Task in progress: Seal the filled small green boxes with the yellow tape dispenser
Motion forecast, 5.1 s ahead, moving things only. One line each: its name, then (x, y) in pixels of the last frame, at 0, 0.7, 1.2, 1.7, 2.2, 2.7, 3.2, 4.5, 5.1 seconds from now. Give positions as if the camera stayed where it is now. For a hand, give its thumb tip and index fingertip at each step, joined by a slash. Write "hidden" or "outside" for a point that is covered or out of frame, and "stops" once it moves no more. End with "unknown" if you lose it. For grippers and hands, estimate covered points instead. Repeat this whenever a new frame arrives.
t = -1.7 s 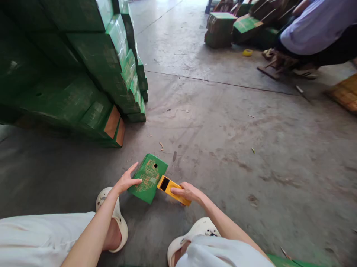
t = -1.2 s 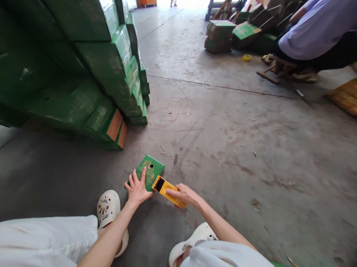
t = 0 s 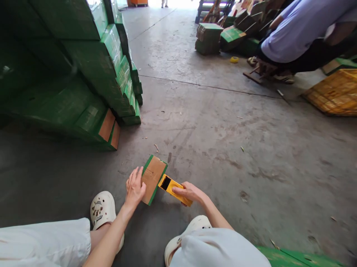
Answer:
yellow tape dispenser: (189, 199) (183, 195) (167, 180) (164, 180) (190, 179) (73, 233) (107, 218) hidden hidden
small green box with brown side: (153, 179) (148, 172) (146, 172) (143, 172) (138, 163) outside outside hidden hidden
left hand: (145, 184)/(142, 167) (145, 186)/(141, 162) (143, 183)/(140, 161) (148, 175)/(139, 158) (141, 164)/(133, 137) (33, 85)/outside (8, 78)/outside unknown

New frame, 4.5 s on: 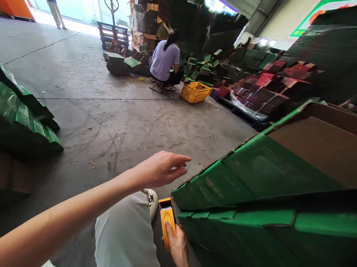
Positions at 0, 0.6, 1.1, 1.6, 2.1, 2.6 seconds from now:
yellow tape dispenser: hidden hidden (161, 193) (141, 172) stops
small green filled box: (298, 159) (298, 159) (298, 159) (298, 159) (295, 163) (320, 161)
left hand: (187, 170)/(192, 162) (316, 135)/(287, 103) (347, 121)/(309, 143) (330, 113)/(356, 96) (231, 144)/(246, 156) (262, 146)/(269, 153)

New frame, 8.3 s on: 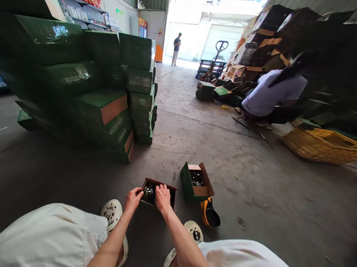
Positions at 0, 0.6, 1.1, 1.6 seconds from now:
right hand: (157, 193)/(154, 191) (147, 198)/(150, 191) (148, 188)/(151, 187) (144, 196)/(148, 193)

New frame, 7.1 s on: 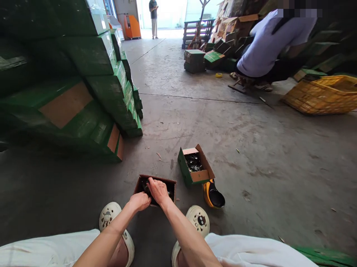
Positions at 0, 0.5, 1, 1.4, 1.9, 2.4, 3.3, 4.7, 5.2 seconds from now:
left hand: (149, 197)/(146, 202) (147, 195)/(147, 188) (149, 195)/(151, 182) (138, 177)/(143, 171) (138, 183)/(140, 175) (150, 193)/(154, 184) (152, 190)/(156, 183) (135, 182)/(136, 173) (148, 191)/(142, 181)
right hand: (150, 184)/(149, 182) (151, 190)/(144, 182) (160, 193)/(157, 182) (168, 189)/(162, 184) (157, 189)/(162, 183) (160, 193)/(157, 182) (156, 201)/(155, 200) (177, 188)/(173, 184) (169, 198)/(171, 195)

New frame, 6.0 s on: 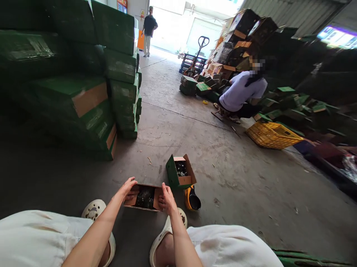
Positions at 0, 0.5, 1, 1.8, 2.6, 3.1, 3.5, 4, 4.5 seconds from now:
yellow tape dispenser: (192, 199) (192, 199) (192, 199) (192, 199) (192, 199) (193, 196) (175, 192) (140, 185) (140, 186)
left hand: (137, 182)/(136, 179) (134, 189)/(132, 180) (133, 188)/(133, 180) (140, 207)/(146, 184) (140, 209)/(144, 186) (141, 209)/(144, 184) (143, 208)/(144, 183) (144, 205)/(147, 188) (143, 206)/(144, 187)
right hand: (161, 184)/(160, 188) (143, 203)/(151, 192) (142, 189)/(147, 181) (143, 211)/(147, 183) (195, 189)/(200, 192) (188, 191)/(190, 197) unknown

